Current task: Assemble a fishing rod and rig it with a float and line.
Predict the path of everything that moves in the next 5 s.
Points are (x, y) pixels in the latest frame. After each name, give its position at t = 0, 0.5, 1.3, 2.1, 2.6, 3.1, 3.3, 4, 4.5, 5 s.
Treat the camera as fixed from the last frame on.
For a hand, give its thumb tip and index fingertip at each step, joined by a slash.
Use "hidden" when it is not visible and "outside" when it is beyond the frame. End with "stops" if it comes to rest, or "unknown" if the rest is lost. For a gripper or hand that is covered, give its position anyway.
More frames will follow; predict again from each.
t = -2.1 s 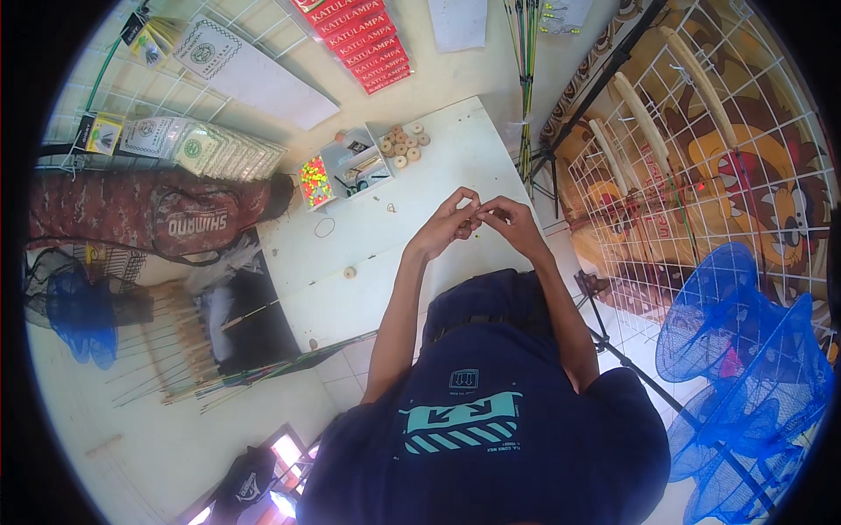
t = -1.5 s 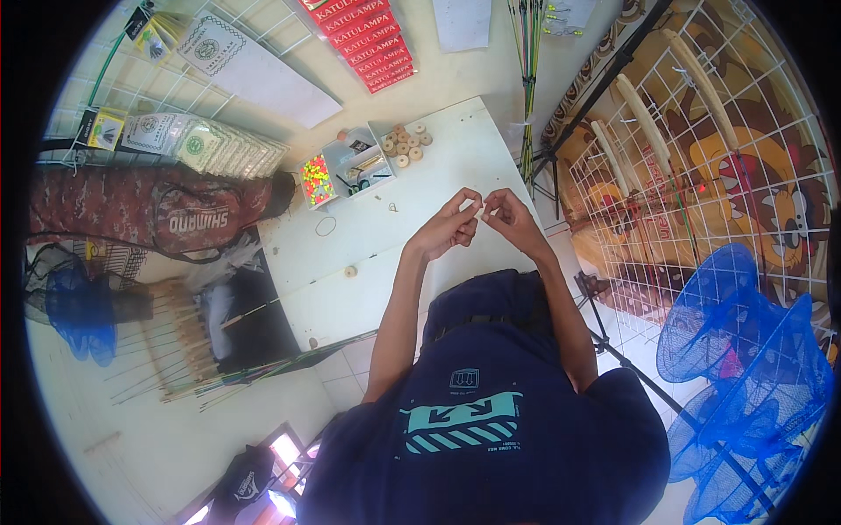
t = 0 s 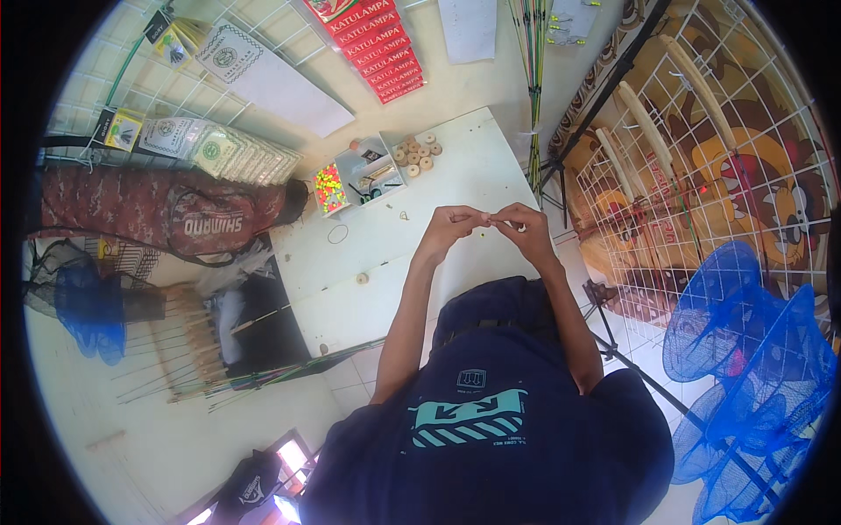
small yellow fishing float: (482, 234) (484, 231) (494, 210) hidden hidden hidden (496, 224) (498, 224) (496, 220) (492, 216)
thin clear fishing line: (486, 217) (487, 211) (491, 198) (520, 187) (512, 184) (501, 190) (488, 194) (467, 184) (456, 188) (482, 212)
left hand: (486, 220)/(486, 221) (480, 207)/(472, 194) (465, 183)/(453, 167) (493, 171)/(482, 156) (480, 171)/(468, 154) (502, 188)/(497, 170) (491, 181)/(484, 166) (438, 163)/(430, 152) (418, 165)/(413, 158) (471, 208)/(472, 194)
right hand: (495, 225)/(491, 216) (497, 220)/(495, 213) (517, 213)/(517, 212) (547, 204)/(547, 203) (548, 200)/(548, 199) (507, 208)/(503, 194) (495, 211)/(491, 206) (499, 216)/(494, 211) stops

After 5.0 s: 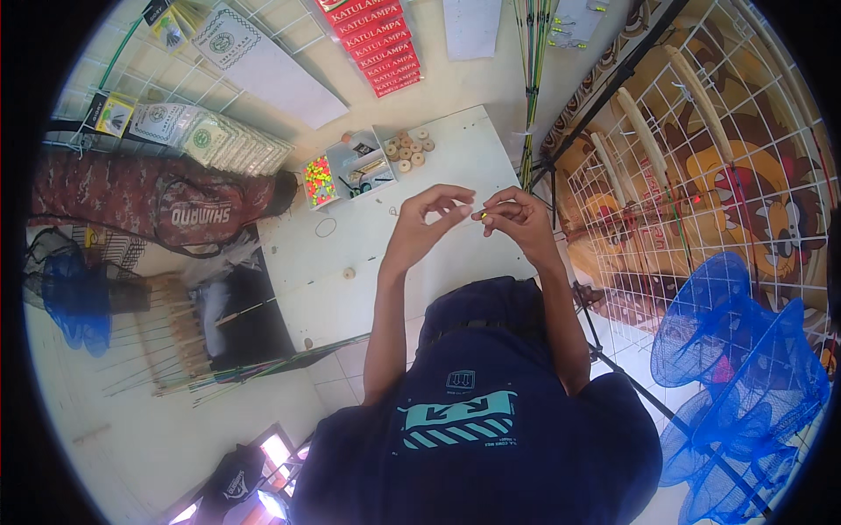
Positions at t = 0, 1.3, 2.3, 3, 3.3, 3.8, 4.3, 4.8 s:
small yellow fishing float: (484, 215) (477, 216) (471, 212) (474, 218) (464, 218) (458, 214) (465, 215) hidden
thin clear fishing line: (473, 211) (477, 208) (470, 209) (477, 207) (482, 208) (459, 209) (464, 212) (447, 207)
left hand: (463, 207)/(464, 192) (474, 203)/(465, 182) (469, 206)/(463, 182) (467, 209)/(474, 205) (459, 209)/(463, 207) (452, 202)/(454, 190) (462, 211)/(462, 200) (425, 201)/(424, 203)
right hand: (486, 220)/(486, 206) (481, 217)/(481, 209) (474, 216)/(475, 216) (485, 208)/(487, 206) (508, 198)/(507, 192) (493, 209)/(490, 189) (467, 217)/(467, 211) (476, 215)/(479, 211)

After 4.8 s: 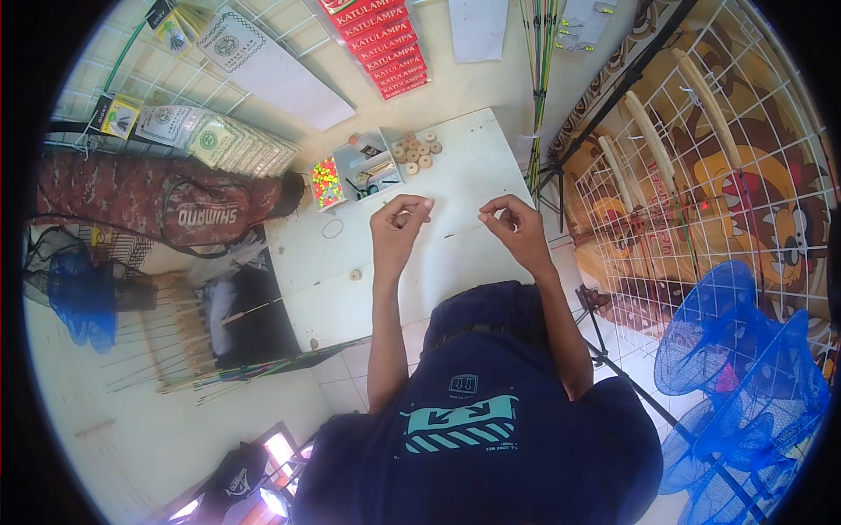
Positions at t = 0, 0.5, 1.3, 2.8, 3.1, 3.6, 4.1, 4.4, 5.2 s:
small yellow fishing float: hidden hidden (476, 218) (470, 223) (465, 228) (472, 222) (468, 223) (462, 228) (470, 226)
thin clear fishing line: (455, 210) (476, 224) (471, 217) stops
left hand: (432, 205)/(431, 206) (428, 199)/(418, 185) (466, 217)/(461, 206) (463, 218)/(458, 201) (463, 219)/(460, 202) (465, 216)/(454, 201) (465, 223)/(457, 211) (463, 220)/(455, 204) (464, 219)/(453, 203)
right hand: (484, 219)/(486, 214) (482, 219)/(483, 217) (478, 221)/(480, 218) (471, 228)/(472, 217) (479, 223)/(478, 213) (477, 226)/(482, 214) (474, 227)/(481, 215) (475, 225)/(482, 214) (471, 229)/(471, 223)

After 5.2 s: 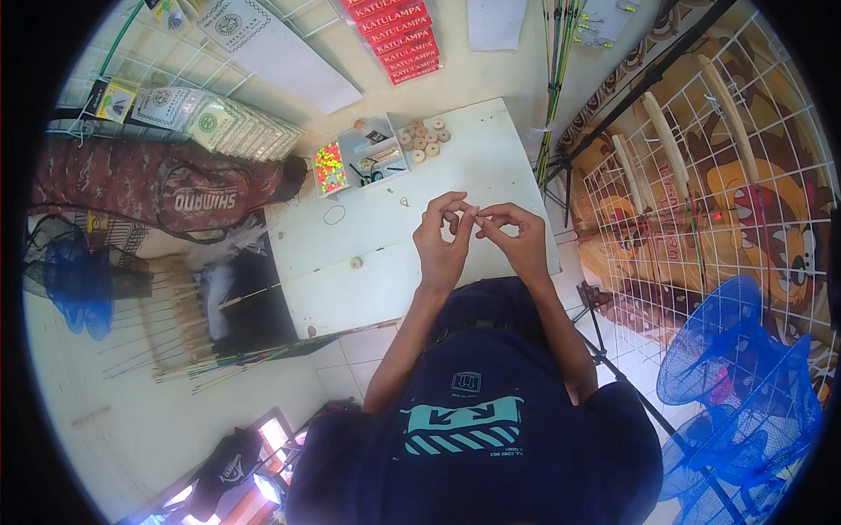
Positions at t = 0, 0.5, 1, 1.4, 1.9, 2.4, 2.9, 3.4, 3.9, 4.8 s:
small yellow fishing float: (478, 220) (481, 215) (484, 216) (485, 218) (486, 219) (477, 217) (469, 214) (460, 217) (455, 218) (453, 218)
left hand: (471, 213)/(462, 196) (475, 218)/(472, 199) (480, 214)/(468, 195) (479, 217)/(470, 197) (479, 219)/(475, 196) (473, 216)/(477, 202) (463, 214)/(468, 206) (454, 212)/(459, 206) (447, 214)/(452, 208) (445, 213)/(451, 205)
right hand: (478, 223)/(479, 216) (486, 222)/(488, 215) (487, 218)/(490, 215) (490, 214)/(490, 212) (493, 212)/(490, 217) (497, 210)/(495, 210) (493, 212)/(492, 201) (490, 216)/(491, 211) (496, 207)/(494, 206) (512, 215)/(505, 174)

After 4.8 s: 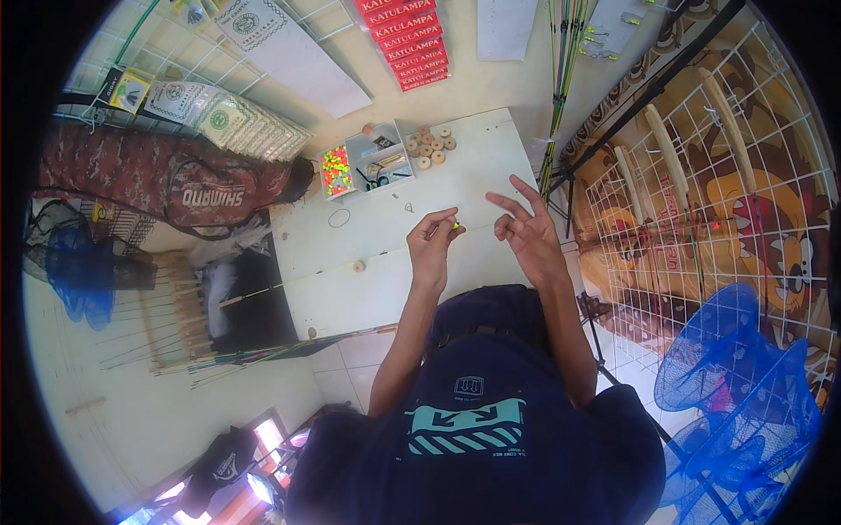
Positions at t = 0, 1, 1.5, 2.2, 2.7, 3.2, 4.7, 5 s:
small yellow fishing float: (456, 224) hidden hidden (525, 215) (523, 213) (522, 213) (514, 212) (507, 216)
thin clear fishing line: (480, 226) (483, 193) (475, 187) (410, 186) (472, 217) (475, 207) (441, 215) (430, 214)
left hand: (449, 219)/(455, 212) (470, 224)/(468, 196) (469, 183)/(485, 176) (291, 190)/(304, 175) (463, 228)/(464, 223) (425, 204)/(426, 208) (367, 223)/(364, 228) (349, 221)/(350, 217)
right hand: (514, 222)/(508, 182) (493, 192)/(486, 177) (496, 188)/(487, 155) (508, 199)/(505, 200) (482, 218)/(482, 216) (521, 220)/(524, 208) (510, 217)/(515, 218) (507, 220)/(511, 218)

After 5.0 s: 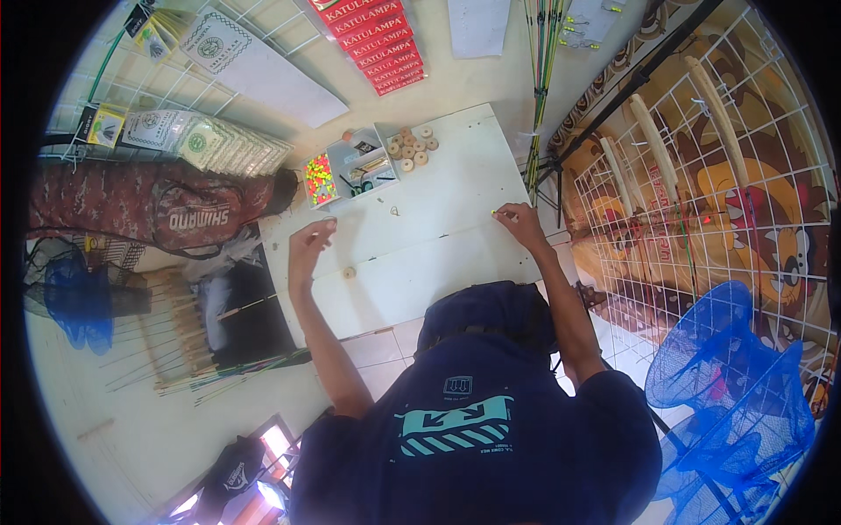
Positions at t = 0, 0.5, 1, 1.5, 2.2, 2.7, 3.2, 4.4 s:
small yellow fishing float: (494, 213) (478, 214) (477, 219) (477, 220) (477, 222) hidden hidden hidden
thin clear fishing line: (415, 217) (482, 215) (487, 210) (490, 210) (495, 217) (480, 210) (490, 218) (494, 212)
left hand: (335, 229)/(336, 225) (466, 173)/(467, 156) (477, 174)/(481, 172) (477, 193)/(488, 161) (468, 221)/(472, 208) (462, 202)/(460, 201) (492, 210)/(493, 209) (493, 209)/(491, 211)

